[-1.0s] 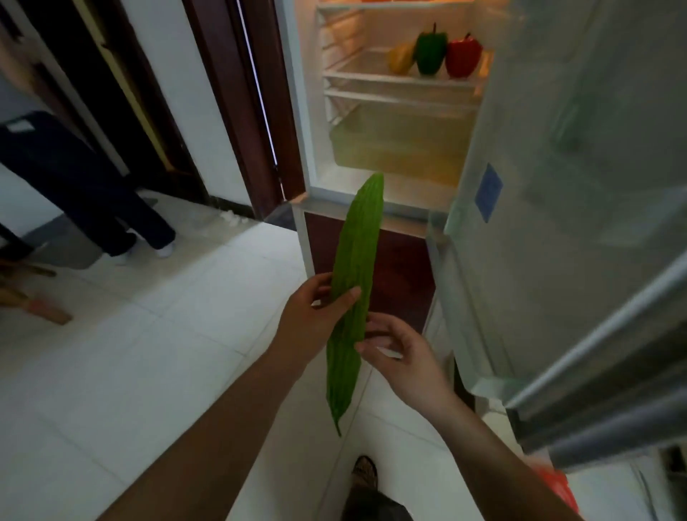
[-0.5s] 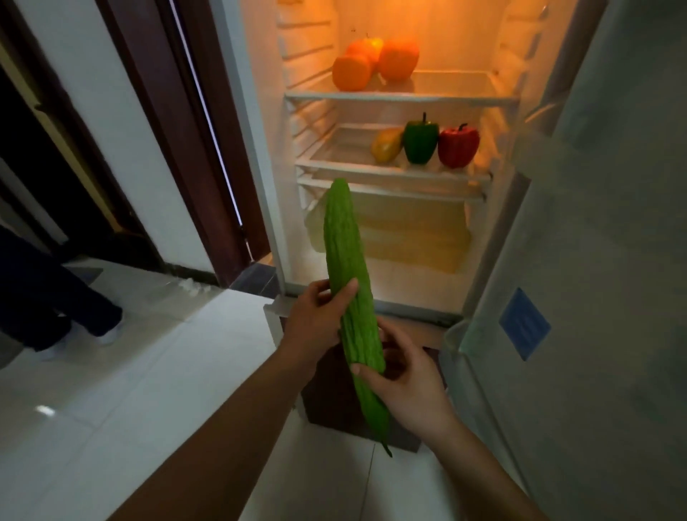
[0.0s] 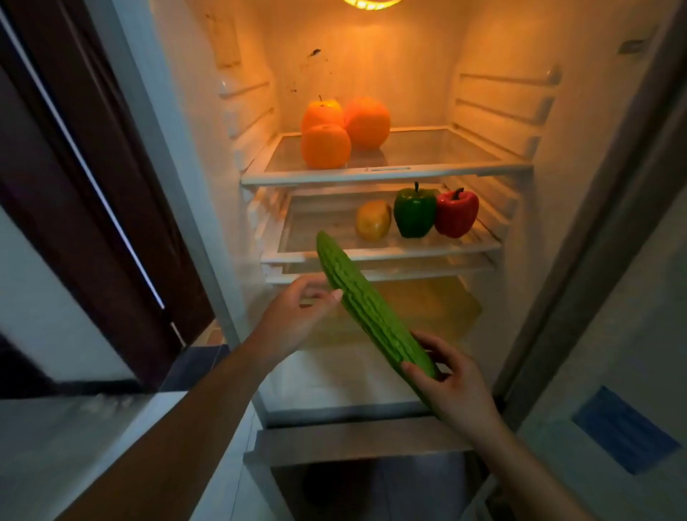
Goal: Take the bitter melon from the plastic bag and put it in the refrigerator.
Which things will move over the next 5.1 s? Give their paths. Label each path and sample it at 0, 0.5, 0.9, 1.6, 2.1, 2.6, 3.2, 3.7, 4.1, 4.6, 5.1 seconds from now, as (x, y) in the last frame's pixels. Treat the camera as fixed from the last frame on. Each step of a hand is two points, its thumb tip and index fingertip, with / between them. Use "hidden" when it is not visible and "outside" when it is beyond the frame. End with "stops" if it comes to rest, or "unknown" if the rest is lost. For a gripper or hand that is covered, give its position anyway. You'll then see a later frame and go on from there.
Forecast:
green bitter melon: (376, 317) (361, 262) (341, 261) (349, 251) (359, 241) (364, 231) (364, 221) (370, 217) stops
left hand: (339, 289)/(334, 281) (352, 238)/(336, 230) (338, 214)/(330, 211) (354, 224)/(345, 209) (371, 215)/(361, 203) (375, 218)/(359, 202) (375, 234)/(363, 209) (385, 232)/(371, 206) (361, 244)/(352, 228) (354, 255)/(347, 249) (397, 278)/(401, 255)
right hand: (401, 364)/(407, 335) (360, 268)/(370, 247) (401, 233)/(420, 201) (408, 238)/(416, 197) (423, 236)/(434, 198) (417, 238)/(430, 201) (424, 260)/(426, 247) (430, 256)/(429, 247) (425, 258)/(428, 248) (421, 267)/(430, 250) (453, 334)/(472, 304)

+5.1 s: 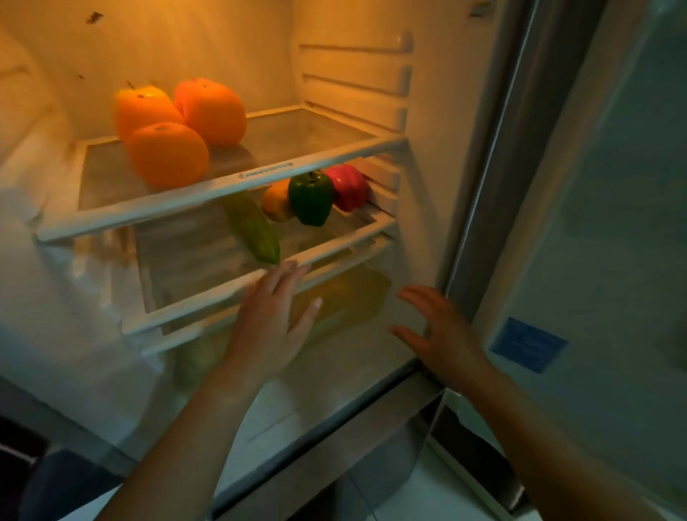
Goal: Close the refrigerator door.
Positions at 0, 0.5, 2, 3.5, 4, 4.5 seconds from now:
dark red refrigerator door: (606, 258) (606, 258) outside hidden (309, 247) (291, 219)
left hand: (323, 296)/(314, 265) (573, 415)/(557, 364) outside unknown
right hand: (389, 326)/(395, 289) (609, 471)/(611, 416) outside unknown

